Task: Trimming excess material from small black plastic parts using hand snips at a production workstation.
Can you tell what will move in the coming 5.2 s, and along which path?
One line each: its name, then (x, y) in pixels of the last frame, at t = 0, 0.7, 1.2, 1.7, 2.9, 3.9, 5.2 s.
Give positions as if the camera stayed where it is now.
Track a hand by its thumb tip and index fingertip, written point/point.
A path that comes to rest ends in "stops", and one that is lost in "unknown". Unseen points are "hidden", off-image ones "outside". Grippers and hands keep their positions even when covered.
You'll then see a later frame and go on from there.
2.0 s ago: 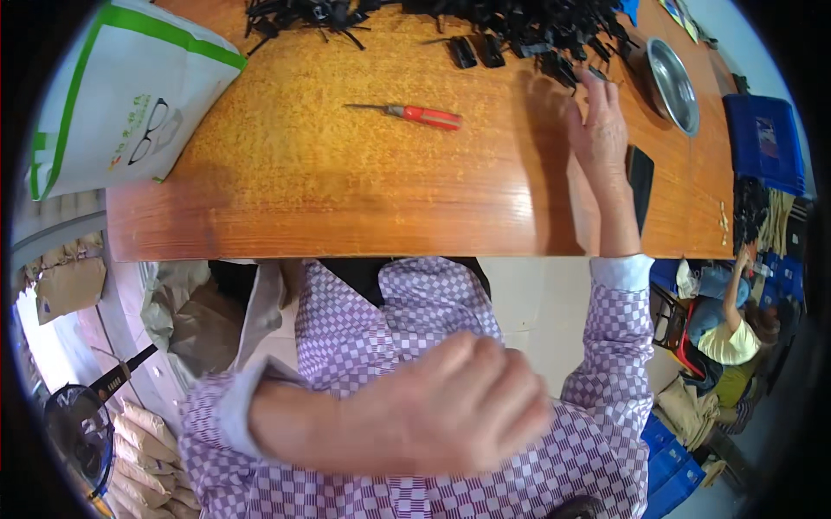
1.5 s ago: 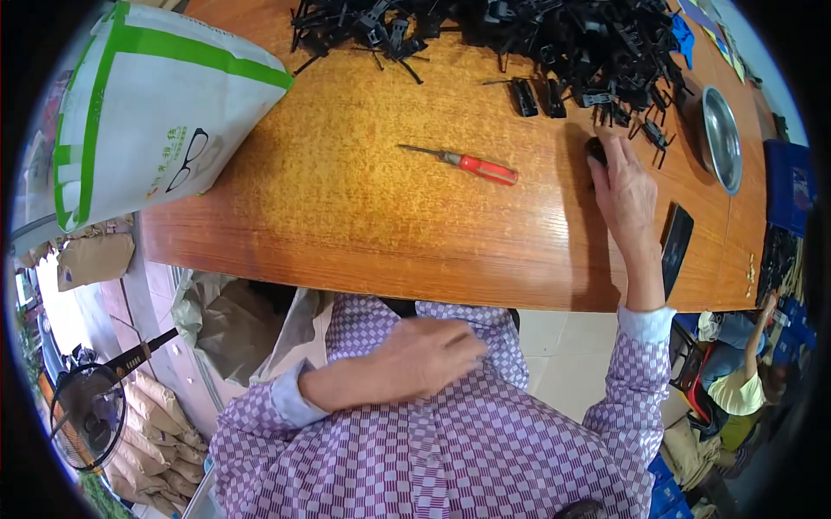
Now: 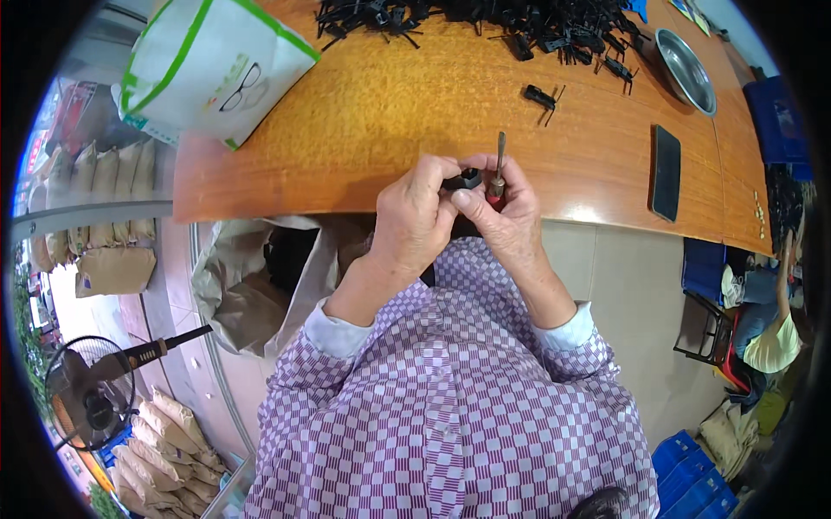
red-handled trimming knife: (497, 182) (488, 246) (474, 285) (467, 341) (470, 350) (461, 324) (477, 358)
small black plastic part: (462, 180) (460, 259) (437, 262) (442, 262) (442, 273) hidden (448, 272)
left hand: (455, 190)/(454, 168) (442, 302)/(450, 264) (432, 303)/(427, 274) (431, 303)/(434, 268) (436, 310)/(439, 276) unknown
right hand: (455, 190)/(466, 158) (461, 261)/(460, 264) (477, 300)/(453, 287) (464, 309)/(437, 281) (463, 319)/(458, 326) (451, 327)/(463, 328) (471, 321)/(452, 314)

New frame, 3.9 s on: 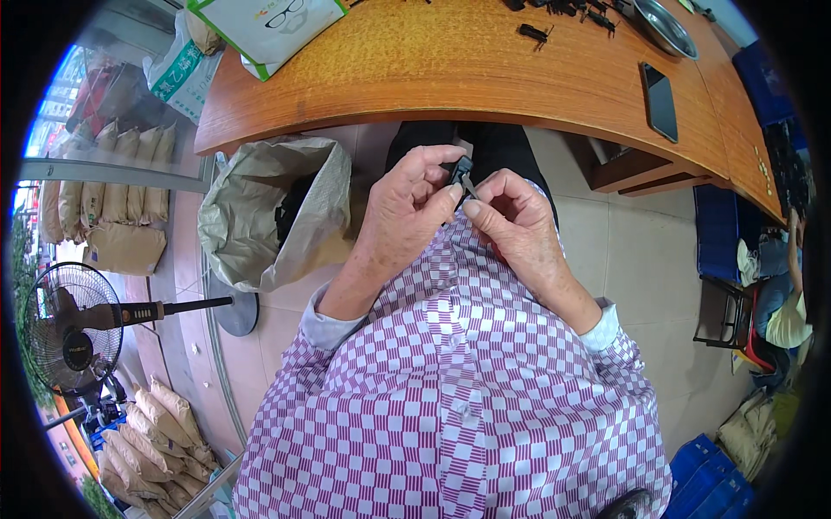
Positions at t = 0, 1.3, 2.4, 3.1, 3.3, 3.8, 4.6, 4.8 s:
red-handled trimming knife: (478, 202) (499, 243) (500, 249) (481, 243) (479, 247) (471, 238) (463, 149) (461, 134)
small black plastic part: hidden (461, 169) (463, 175) (459, 172) (459, 180) (447, 173) (410, 164) hidden
right hand: (467, 205)/(480, 210) (488, 190)/(468, 192) (491, 188)/(467, 183) (469, 187)/(449, 167) (466, 192)/(445, 170) (459, 191)/(443, 171) (454, 156)/(450, 144) (448, 145)/(447, 125)

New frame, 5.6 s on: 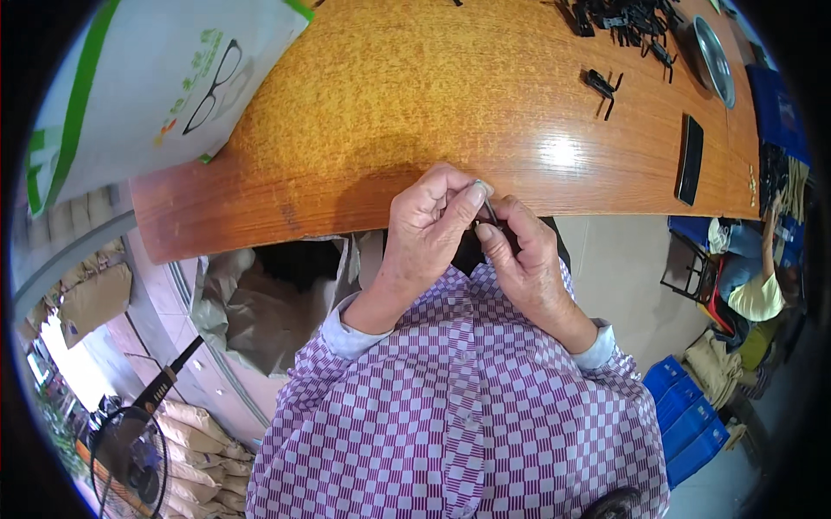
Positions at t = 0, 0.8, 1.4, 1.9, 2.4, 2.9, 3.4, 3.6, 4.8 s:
red-handled trimming knife: (493, 217) (557, 219) (638, 201) (620, 167) (608, 233) (591, 246) (568, 227) (557, 245) (529, 232)
small black plastic part: (600, 84) (600, 84) (559, 168) (574, 192) (557, 213) (557, 223) (532, 234) (520, 230) (520, 230)
left hand: (480, 191)/(488, 194) (544, 183)/(539, 189) (569, 124)/(578, 111) (562, 211)/(580, 195) (570, 208)/(575, 180) (555, 244)/(562, 192) (537, 250)/(543, 211) (529, 245)/(530, 209) (517, 236)/(530, 220)
right hand: (480, 226)/(482, 212) (550, 229)/(548, 216) (618, 186)/(625, 163) (606, 160)/(607, 147) (586, 227)/(585, 213) (563, 248)/(567, 240) (557, 241)/(547, 234) (564, 254)/(537, 243) (534, 244)/(513, 235)

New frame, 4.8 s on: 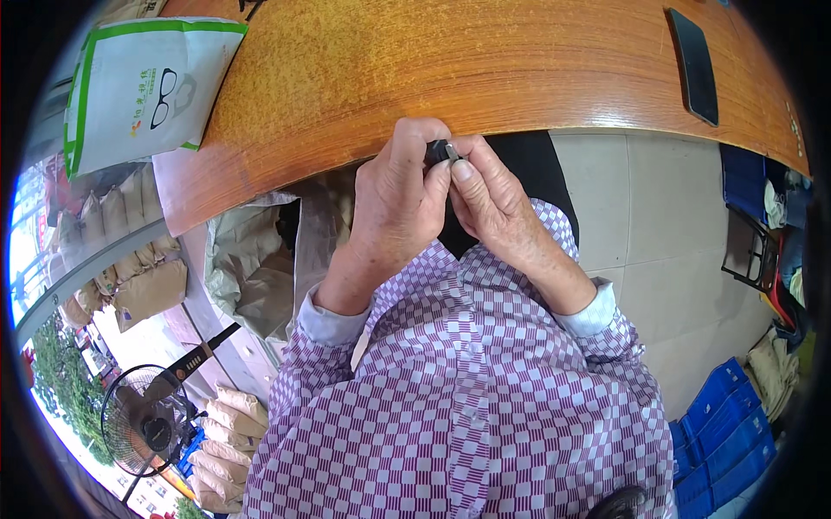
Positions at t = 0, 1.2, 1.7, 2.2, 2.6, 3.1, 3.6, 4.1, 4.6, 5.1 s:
red-handled trimming knife: (453, 156) (470, 161) (506, 191) (493, 166) (456, 198) (466, 303) (457, 315) (454, 301) (557, 41) (547, 40)
small black plastic part: (436, 153) (433, 146) (458, 165) (457, 167) (428, 197) (401, 246) (401, 259) (398, 242) (261, 267) hidden
left hand: (445, 165)/(435, 135) (418, 140)/(433, 112) (456, 192)/(466, 140) (454, 190)/(453, 158) (433, 215)/(429, 169) (417, 249)/(403, 200) (414, 258)/(407, 220) (404, 237)/(402, 207) (273, 271)/(257, 255) (282, 220)/(266, 200)
right hand: (455, 166)/(440, 163) (470, 156)/(450, 140) (478, 149)/(462, 153) (466, 165)/(469, 164) (457, 199)/(451, 183) (447, 254)/(419, 230) (429, 265)/(397, 238) (423, 243)/(399, 223) (517, 30)/(523, 1) outside

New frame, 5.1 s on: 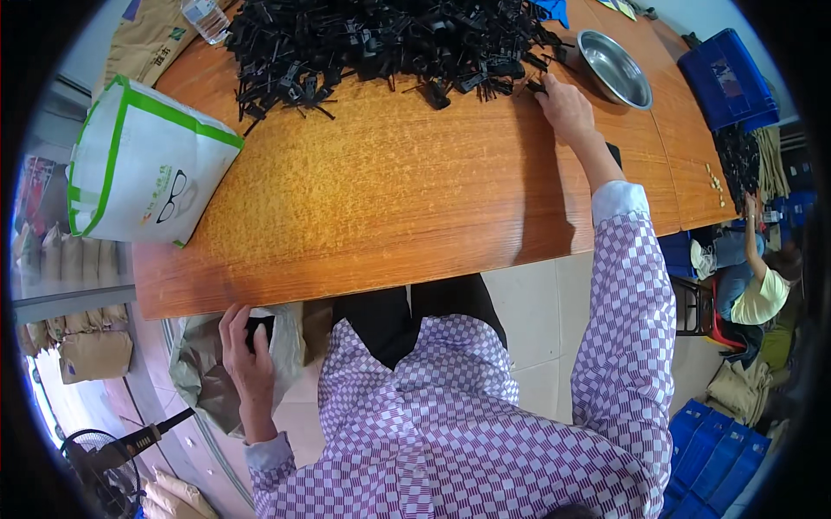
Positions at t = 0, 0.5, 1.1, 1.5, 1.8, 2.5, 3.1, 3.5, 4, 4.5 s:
red-handled trimming knife: (480, 197) (471, 200) (431, 285) (402, 342) (395, 344) (376, 308) (403, 330) (412, 336) (425, 338) (442, 328)
small black plastic part: (536, 87) (445, 183) (387, 314) (364, 298) (369, 305) (369, 301) (339, 284) (359, 297) (387, 298) (399, 310)
left hand: (258, 330)/(246, 310) (375, 255)/(389, 237) (370, 315)/(389, 297) (370, 318)/(363, 290) (375, 320)/(365, 293) (375, 315)/(371, 279) (344, 296)/(333, 265) (353, 306)/(348, 276) (380, 309)/(379, 274) (389, 315)/(398, 284)
right hand: (540, 94)/(549, 83) (458, 193)/(449, 173) (412, 319)/(400, 304) (393, 311)/(381, 313) (381, 313)/(366, 296) (380, 310)/(368, 297) (390, 301)/(378, 301) (398, 316)/(394, 318) (414, 312)/(408, 312) (422, 307)/(420, 307)

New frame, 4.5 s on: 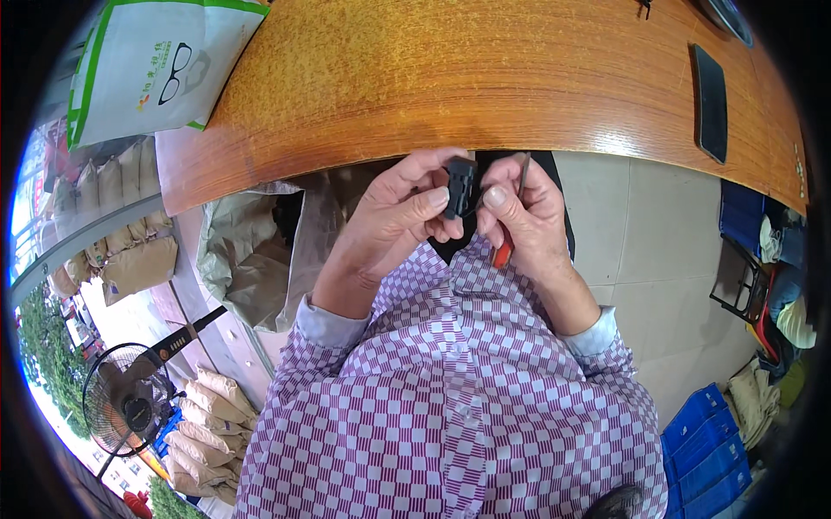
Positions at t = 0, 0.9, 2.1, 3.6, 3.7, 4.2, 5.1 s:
red-handled trimming knife: (512, 218) (489, 205) (440, 263) (481, 302) (483, 300) (477, 257) (454, 319)
small black plastic part: (458, 187) (457, 210) (425, 249) (445, 303) (445, 299) (436, 266) (426, 261)
left hand: (444, 191)/(460, 154) (464, 233)/(464, 174) (434, 265)/(424, 241) (434, 317)/(461, 246) (436, 314)/(459, 243) (439, 279)/(440, 239) unknown
right hand: (490, 186)/(486, 186) (456, 208)/(473, 217) (445, 272)/(434, 269) (457, 294)/(434, 270) (457, 291)/(436, 268) (440, 266)/(435, 237) (436, 281)/(413, 252)

